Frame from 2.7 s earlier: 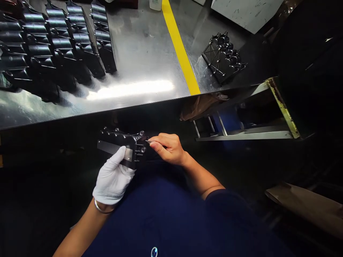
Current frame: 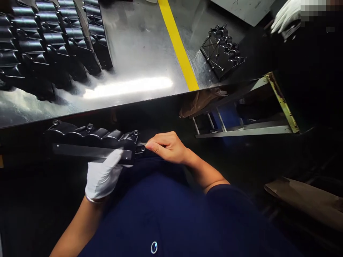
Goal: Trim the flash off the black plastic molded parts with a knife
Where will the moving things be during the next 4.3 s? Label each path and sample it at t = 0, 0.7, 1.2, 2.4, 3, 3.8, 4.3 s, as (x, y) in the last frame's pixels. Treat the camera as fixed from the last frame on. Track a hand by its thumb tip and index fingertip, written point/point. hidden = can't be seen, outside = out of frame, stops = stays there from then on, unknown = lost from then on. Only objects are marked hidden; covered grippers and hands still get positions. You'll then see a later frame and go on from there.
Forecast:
black plastic molded part: hidden (83, 145) (98, 142) (124, 145) (126, 145) (126, 142) (132, 163)
thin trimming knife: (143, 144) (143, 140) (147, 134) (170, 136) (176, 135) (151, 131) (147, 150)
right hand: (145, 145)/(147, 152) (144, 141)/(147, 150) (150, 134)/(151, 138) (152, 152)/(165, 148) (157, 163)/(170, 156) (145, 137)/(138, 130) (149, 152)/(138, 147)

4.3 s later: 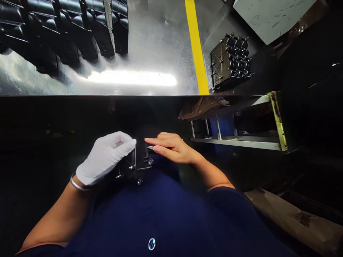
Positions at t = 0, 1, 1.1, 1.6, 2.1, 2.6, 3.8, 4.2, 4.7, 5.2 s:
black plastic molded part: (136, 158) (138, 161) (138, 158) (140, 157) (140, 158) (139, 160) (139, 160) (137, 158) (138, 152) (138, 151)
thin trimming knife: (152, 147) (158, 137) (156, 140) (150, 144) (151, 148) (151, 150) (156, 156) (159, 150) (157, 144) (166, 140)
left hand: (142, 142)/(131, 149) (139, 143)/(132, 148) (136, 142)/(131, 147) (135, 142)/(133, 146) (137, 140)/(132, 145) (136, 139)/(132, 145) (138, 142)/(133, 146) (135, 139)/(130, 143) (135, 131)/(131, 139) (134, 130)/(131, 141)
right hand: (154, 149)/(142, 142) (157, 139)/(149, 137) (157, 139)/(154, 144) (151, 143)/(152, 150) (152, 147)/(151, 153) (155, 149)/(153, 154) (161, 159)/(157, 161) (144, 168)/(157, 158) (141, 158)/(154, 148) (145, 156)/(157, 147)

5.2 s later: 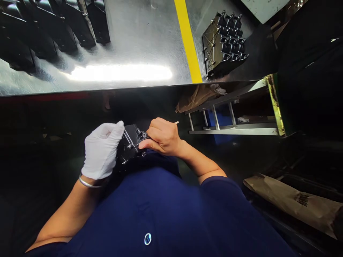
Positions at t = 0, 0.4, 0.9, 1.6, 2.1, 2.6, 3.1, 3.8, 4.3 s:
thin trimming knife: (158, 131) (148, 141) (157, 130) (156, 128) (156, 129) (157, 133) (157, 137) (149, 143) (148, 140)
right hand: (136, 149)/(151, 140) (147, 150)/(151, 148) (144, 132)/(146, 134) (144, 129)/(143, 128) (142, 131)/(143, 132) (142, 136)/(143, 137) (144, 140)/(148, 145) (140, 157)/(143, 146) (139, 152)/(138, 140)

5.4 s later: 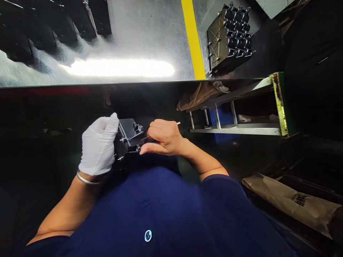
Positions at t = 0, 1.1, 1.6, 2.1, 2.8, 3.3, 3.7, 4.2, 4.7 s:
black plastic molded part: (128, 140) (124, 134) (127, 137) (108, 81) (83, 63) (140, 13) outside stops
thin trimming knife: (155, 134) (146, 131) (153, 133) (148, 100) (137, 91) (143, 41) (148, 1) hidden hidden
black plastic molded part: (216, 39) (216, 39) (216, 39) (216, 39) (216, 39) (216, 39) (216, 39) (216, 39) (191, 52)
left hand: (117, 115)/(118, 131) (118, 116)/(118, 124) (122, 119)/(121, 125) (94, 67)/(101, 68) (32, 16)/(48, 31) (99, 34)/(104, 50) unknown
right hand: (137, 153)/(153, 141) (140, 147)/(147, 135) (136, 156)/(156, 140) (136, 108)/(133, 95) (122, 95)/(122, 91) (147, 50)/(153, 56) outside (208, 29)/(201, 30) (200, 56)/(204, 53)

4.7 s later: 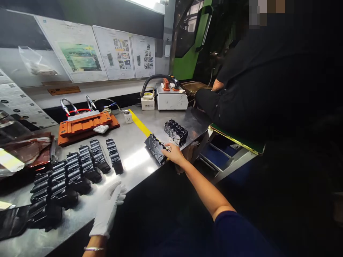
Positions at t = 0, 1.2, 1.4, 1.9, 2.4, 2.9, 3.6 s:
thin trimming knife: hidden (147, 169) (148, 168) (150, 171) (152, 171) (154, 174) (155, 178)
black plastic molded part: (156, 149) (133, 201) (133, 202) (131, 201) stops
left hand: (121, 185)/(120, 183) (128, 205)/(122, 198) (127, 206)/(121, 198) (125, 205)/(120, 198) stops
right hand: (160, 152)/(162, 148) (135, 172)/(142, 173) (135, 172)/(142, 172) (138, 175)/(143, 176) (137, 183)/(147, 181) (138, 183)/(148, 182) (139, 184)/(149, 185)

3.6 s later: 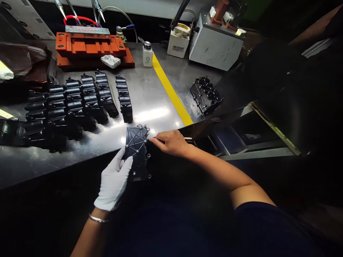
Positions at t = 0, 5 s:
thin trimming knife: (169, 140) (128, 171)
black plastic molded part: (137, 152) (74, 177)
left hand: (134, 156)/(125, 147) (80, 172)/(80, 164)
right hand: (150, 140)/(159, 145) (129, 177)/(132, 176)

